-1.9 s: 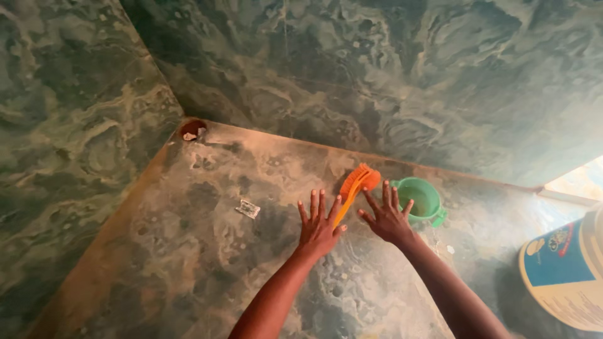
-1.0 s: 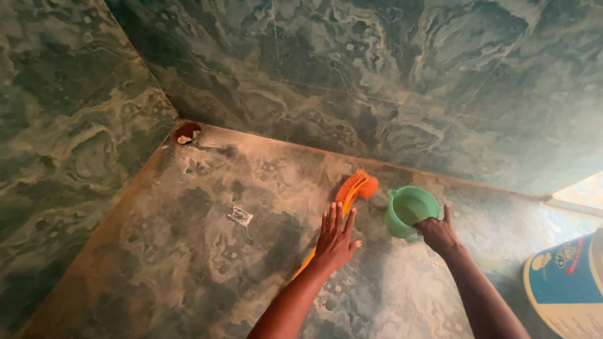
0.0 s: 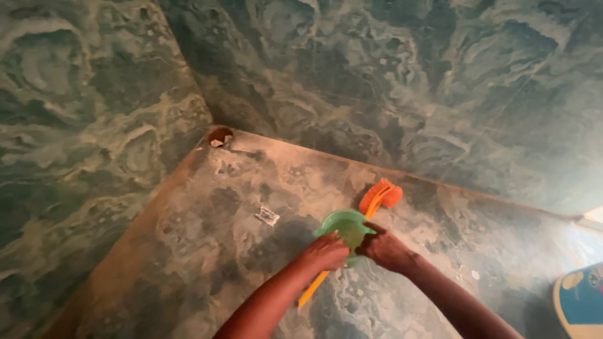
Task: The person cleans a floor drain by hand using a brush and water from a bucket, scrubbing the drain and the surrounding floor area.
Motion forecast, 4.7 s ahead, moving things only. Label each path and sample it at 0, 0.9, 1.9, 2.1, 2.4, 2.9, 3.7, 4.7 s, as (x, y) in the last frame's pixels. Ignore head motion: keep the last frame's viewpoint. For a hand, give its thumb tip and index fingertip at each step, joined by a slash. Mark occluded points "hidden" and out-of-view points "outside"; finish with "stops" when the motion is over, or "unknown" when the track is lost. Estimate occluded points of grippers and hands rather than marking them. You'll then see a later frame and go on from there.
green plastic mug: (345, 233) (288, 240) (290, 233) (292, 229) (291, 222) (267, 234) (243, 227) (212, 233)
orange long-handled scrub brush: (371, 209) (371, 209) (371, 209) (371, 209) (371, 209) (371, 209) (344, 214) (339, 189)
left hand: (344, 267)/(342, 254) (284, 275)/(281, 278) (283, 259)/(290, 253) (291, 254)/(291, 257) (292, 245)/(292, 244) (263, 254)/(263, 255) (245, 248)/(244, 247) (223, 249)/(225, 249)
right hand: (369, 252)/(358, 254) (293, 264)/(285, 257) (319, 197)/(316, 197) (302, 220)/(298, 223) (303, 191)/(306, 196) (331, 168)/(334, 166) (339, 229)/(354, 213) (350, 212)/(355, 191)

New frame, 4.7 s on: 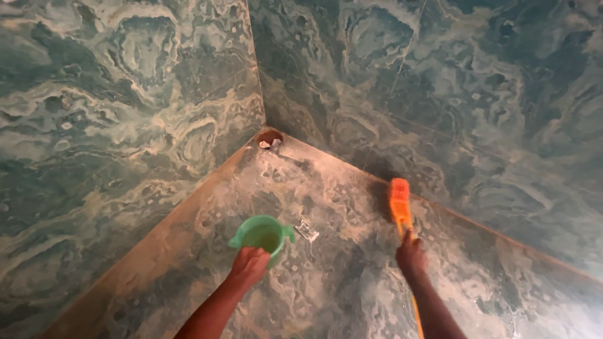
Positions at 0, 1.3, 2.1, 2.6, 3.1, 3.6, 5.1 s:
orange long-handled scrub brush: (404, 223) (345, 219) (304, 179) (361, 202) (391, 192) (331, 184) (359, 180)
left hand: (265, 256)/(268, 256) (280, 247)/(274, 236) (345, 206)/(343, 179) (330, 201)/(332, 175) (361, 197)/(358, 172) (380, 185)/(379, 157) (316, 185)/(314, 162)
right hand: (401, 245)/(410, 224) (356, 242)/(354, 221) (335, 231)/(334, 216) (362, 225)/(366, 209) (385, 210)/(383, 196) (342, 227)/(340, 212) (367, 221)/(375, 199)

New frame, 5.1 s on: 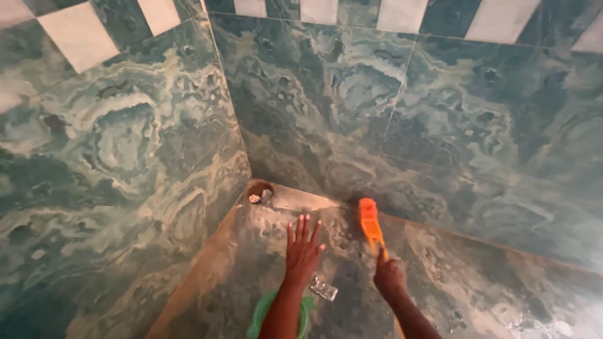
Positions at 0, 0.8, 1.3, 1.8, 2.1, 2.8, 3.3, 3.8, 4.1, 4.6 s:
orange long-handled scrub brush: (375, 238) (344, 228) (301, 244) (329, 253) (344, 250) (341, 230) (345, 236) (354, 231) (358, 230) (313, 241)
small silver sachet wrapper: (324, 289) (324, 289) (324, 289) (324, 289) (327, 294) (307, 234) (307, 234) (304, 241) (321, 238) (344, 234)
left hand: (325, 244)/(318, 219) (284, 255)/(276, 231) (271, 257)/(262, 235) (294, 258)/(285, 233) (321, 287)/(319, 285) (301, 265)/(303, 248) (257, 261)/(260, 240) (308, 255)/(306, 244) (313, 252)/(313, 253) (288, 235)/(279, 218)
right hand: (380, 267)/(382, 242) (355, 250)/(351, 226) (321, 265)/(310, 243) (352, 283)/(339, 253) (367, 273)/(353, 247) (361, 256)/(353, 231) (367, 257)/(352, 235) (378, 257)/(365, 232) (380, 259)/(369, 232) (340, 265)/(326, 242)

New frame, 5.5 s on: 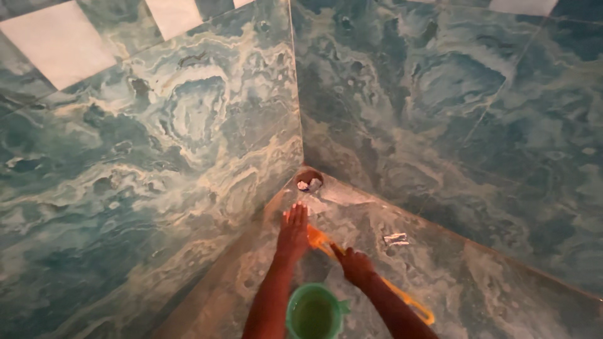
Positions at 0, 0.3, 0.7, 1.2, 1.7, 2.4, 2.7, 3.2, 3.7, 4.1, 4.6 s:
orange long-handled scrub brush: (325, 244) (376, 219) (311, 234) (366, 208) (334, 237) (325, 254) (392, 233) (330, 243) (407, 226) (372, 210) (355, 205)
left hand: (305, 230)/(303, 206) (298, 233)/(299, 209) (283, 240)/(282, 214) (286, 243)/(286, 217) (301, 247)/(302, 220) (307, 263)/(303, 230) (309, 266)/(307, 231) (325, 265)/(321, 229) (324, 266)/(320, 229) (329, 266)/(321, 230) (326, 268)/(318, 234)
right hand: (349, 267)/(333, 241) (389, 238)/(382, 218) (330, 255)/(320, 232) (375, 227)/(372, 207) (355, 259)/(342, 235) (353, 279)/(338, 252) (402, 250)/(396, 231) (353, 268)/(344, 241) (426, 253)/(417, 226) (387, 237)/(381, 213) (372, 230)/(365, 207)

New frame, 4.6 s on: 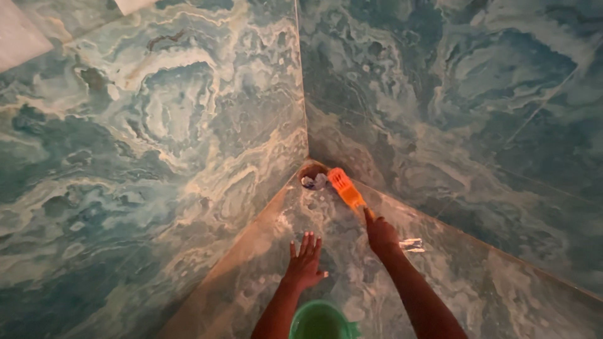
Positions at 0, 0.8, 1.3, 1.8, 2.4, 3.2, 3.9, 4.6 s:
orange long-handled scrub brush: (357, 203) (374, 241) (398, 229) (337, 228) (429, 239) (416, 232) (373, 205) (439, 189)
left hand: (326, 275)/(318, 238) (326, 275)/(323, 236) (324, 269)/(325, 236) (323, 260)/(321, 227) (332, 261)/(329, 228) (325, 266)/(321, 231) (317, 269)/(313, 235) (333, 266)/(332, 231)
right hand: (376, 231)/(368, 207) (392, 271)/(385, 241) (409, 256)/(406, 230) (359, 251)/(350, 227) (451, 272)/(442, 242) (428, 255)/(428, 230) (385, 226)/(383, 202) (462, 223)/(457, 195)

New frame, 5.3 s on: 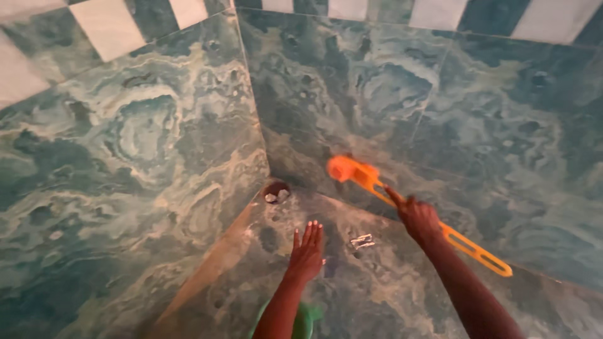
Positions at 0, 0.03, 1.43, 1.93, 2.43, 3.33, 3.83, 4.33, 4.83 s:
orange long-handled scrub brush: (381, 190) (377, 185) (356, 216) (304, 241) (353, 226) (344, 243) (345, 239) (302, 253) (341, 244)
left hand: (324, 260)/(319, 226) (324, 259)/(319, 225) (311, 263)/(304, 230) (291, 264)/(283, 232) (285, 268)/(277, 235) (293, 270)/(287, 238) (297, 273)/(292, 241) (289, 276)/(285, 246) (284, 278)/(280, 247)
right hand: (406, 210)/(389, 186) (404, 206)/(386, 181) (377, 229)/(363, 208) (322, 266)/(317, 239) (358, 251)/(364, 226) (355, 272)/(358, 243) (357, 268)/(356, 239) (319, 285)/(317, 252) (357, 270)/(355, 245)

